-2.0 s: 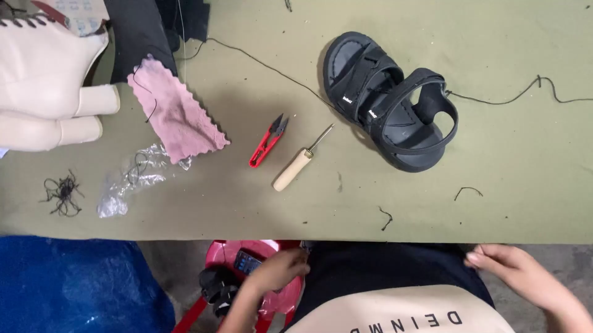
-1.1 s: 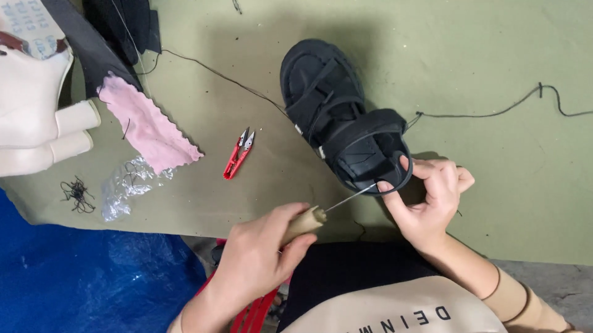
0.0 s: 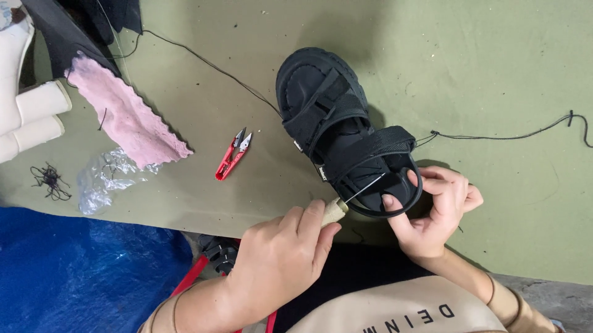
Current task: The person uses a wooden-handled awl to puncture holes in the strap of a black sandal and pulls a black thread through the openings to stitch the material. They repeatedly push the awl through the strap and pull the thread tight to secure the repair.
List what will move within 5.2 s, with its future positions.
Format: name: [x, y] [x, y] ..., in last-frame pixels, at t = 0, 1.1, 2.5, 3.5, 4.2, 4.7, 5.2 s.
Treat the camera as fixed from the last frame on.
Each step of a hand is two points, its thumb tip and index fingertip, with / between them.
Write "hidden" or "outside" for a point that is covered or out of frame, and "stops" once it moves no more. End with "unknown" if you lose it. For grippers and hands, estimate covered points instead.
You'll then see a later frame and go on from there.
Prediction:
black sandal: [343, 132] [343, 131] [343, 126] [337, 146] [354, 127] [354, 135] [351, 133]
wooden-handled awl: [339, 206] [346, 203] [349, 200] [344, 188] [330, 188] [335, 196] [328, 206]
left hand: [335, 225]/[318, 208] [346, 224]/[323, 223] [355, 212]/[332, 208] [324, 227]/[310, 221] [342, 214]/[326, 199] [350, 209]/[335, 194] [350, 218]/[330, 197]
right hand: [387, 193]/[409, 182] [389, 188]/[407, 171] [399, 179]/[407, 168] [390, 226]/[434, 168] [335, 223]/[350, 183] [426, 215]/[425, 180] [416, 199]/[422, 167]

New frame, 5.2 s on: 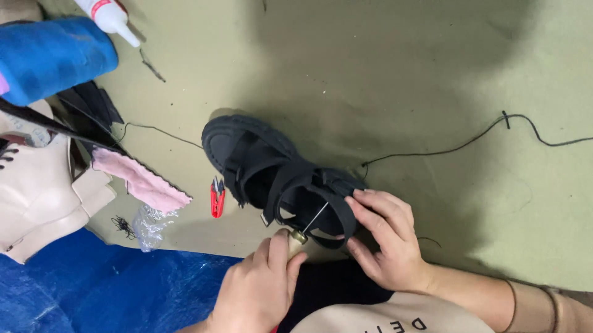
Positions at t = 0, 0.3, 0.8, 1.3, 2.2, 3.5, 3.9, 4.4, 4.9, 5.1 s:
black sandal: [283, 179] [281, 178] [278, 174] [281, 170] [283, 168] [283, 163] [285, 164] [287, 161] [291, 158] [295, 161]
wooden-handled awl: [298, 237] [301, 237] [304, 235] [305, 230] [306, 227] [308, 221] [311, 224] [314, 221] [316, 214] [314, 211]
left hand: [301, 255]/[282, 237] [301, 250]/[308, 242] [305, 252]/[301, 248] [305, 250]/[294, 235] [308, 245]/[293, 227] [310, 237]/[291, 225] [313, 242]/[296, 243] [315, 239]/[298, 237] [320, 226]/[298, 227] [319, 223]/[298, 224]
right hand: [349, 236]/[351, 202] [348, 227]/[350, 207] [348, 227]/[351, 209] [354, 227]/[354, 212] [354, 227]/[356, 215] [353, 221]/[354, 203] [354, 225]/[356, 205] [349, 228]/[359, 205] [344, 230]/[357, 202] [341, 229]/[353, 202]

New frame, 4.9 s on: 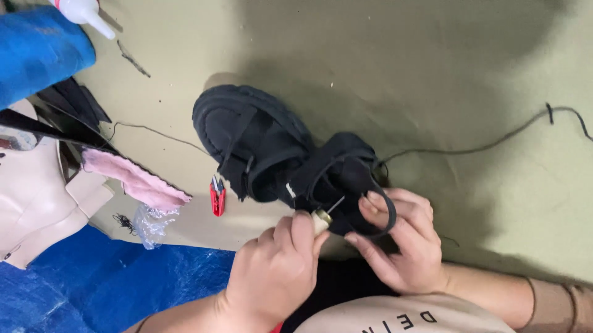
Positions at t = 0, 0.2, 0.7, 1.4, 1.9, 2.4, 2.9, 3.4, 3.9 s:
black sandal: [291, 157] [295, 161] [296, 188] [287, 207] [287, 209] [286, 208] [282, 216] [284, 211] [282, 217]
wooden-handled awl: [321, 218] [318, 214] [304, 229] [301, 246] [301, 248] [300, 247] [297, 254] [289, 247] [280, 251]
long black thread: [500, 141] [500, 141] [519, 183] [537, 150] [509, 161] [539, 269] [534, 274] [514, 289] [510, 284]
left hand: [325, 232]/[301, 233] [324, 227]/[301, 227] [312, 233]/[302, 224] [306, 253]/[293, 243] [305, 256]/[292, 245] [304, 258]/[292, 240] [300, 265]/[289, 247] [296, 252]/[287, 247] [288, 269]/[289, 248]
right hand: [351, 235]/[365, 205] [348, 233]/[360, 205] [402, 259]/[393, 254] outside outside [356, 299]/[347, 288] [348, 287]/[356, 281] [353, 313]/[358, 312] [341, 297]/[344, 291]

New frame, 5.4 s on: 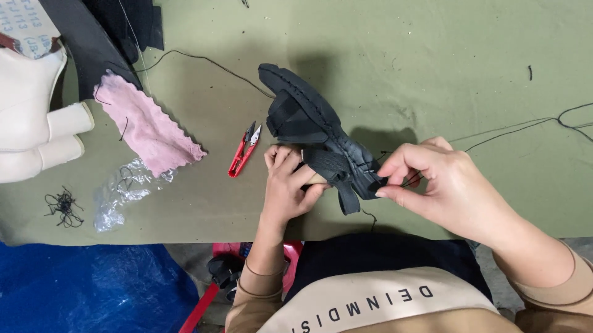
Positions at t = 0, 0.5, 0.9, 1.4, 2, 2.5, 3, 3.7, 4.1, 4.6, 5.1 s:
black sandal: [321, 137] [326, 133] [343, 122] [351, 110] [354, 109] [356, 109] [354, 110] [351, 111] [348, 112] [349, 118] [346, 117]
wooden-handled awl: [317, 178] [325, 175] [366, 167] [370, 160] [369, 168] [375, 161] [375, 161] [377, 165] [374, 161] [377, 168] [372, 164]
long black thread: [505, 131] [507, 132] [550, 120] [562, 120] stops
left hand: [321, 175]/[322, 177] [330, 182]/[318, 172] [367, 183]/[356, 171] [371, 177]/[358, 171] [368, 170]/[383, 181] [369, 165]/[381, 177] [383, 176]/[366, 167] [365, 164]/[379, 183] [384, 177]/[361, 171] [360, 167]/[372, 186] [382, 179]/[360, 174]
right hand: [383, 195]/[386, 182] [386, 184]/[388, 182] [431, 138]/[417, 141] [388, 160]/[428, 137] [394, 137]/[422, 128] [399, 137]/[427, 126] [399, 133]/[425, 121] [397, 130]/[424, 115] [394, 129]/[421, 115] [397, 130]/[422, 114] [391, 132]/[418, 112]

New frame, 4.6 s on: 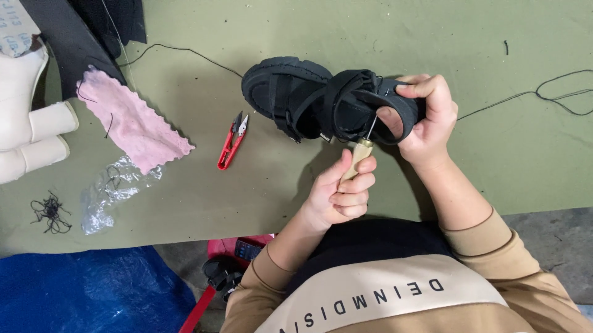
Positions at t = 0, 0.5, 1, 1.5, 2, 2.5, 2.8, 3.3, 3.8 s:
left hand: [345, 150]/[358, 168] [367, 160]/[346, 159] [346, 153]/[363, 171] [350, 159]/[367, 173] [344, 152]/[360, 174] [362, 160]/[352, 163] [341, 153]/[355, 174] [360, 163]/[349, 162] [345, 156]/[364, 173]
right hand: [377, 108]/[401, 92] [371, 111]/[397, 90] [373, 111]/[398, 92] [373, 112]/[398, 92] [381, 117]/[404, 88] [379, 112]/[404, 78] [380, 112]/[419, 71] [377, 118]/[419, 75] [377, 120]/[430, 78]

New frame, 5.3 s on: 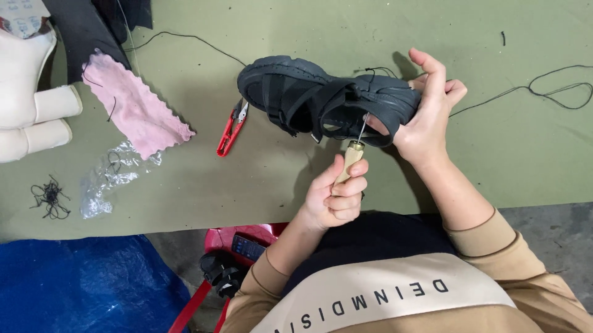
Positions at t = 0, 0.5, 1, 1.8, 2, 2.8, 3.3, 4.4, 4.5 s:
long black thread: [528, 87] [528, 87] [528, 87] [528, 87] [528, 87] [528, 87] [535, 88] [505, 91] [505, 91]
left hand: [338, 157]/[350, 175] [336, 159]/[350, 178] [339, 162]/[355, 180] [355, 168]/[343, 169] [338, 164]/[352, 183] [347, 165]/[352, 178] [349, 157]/[353, 173] [359, 158]/[342, 147] [358, 160]/[344, 147]
right hand: [365, 117]/[413, 53] [364, 115]/[414, 48] [365, 113]/[416, 49] [368, 107]/[416, 48] [365, 111]/[417, 50] [365, 117]/[407, 46] [386, 43]/[385, 4] [362, 110]/[443, 38] [362, 109]/[441, 39]

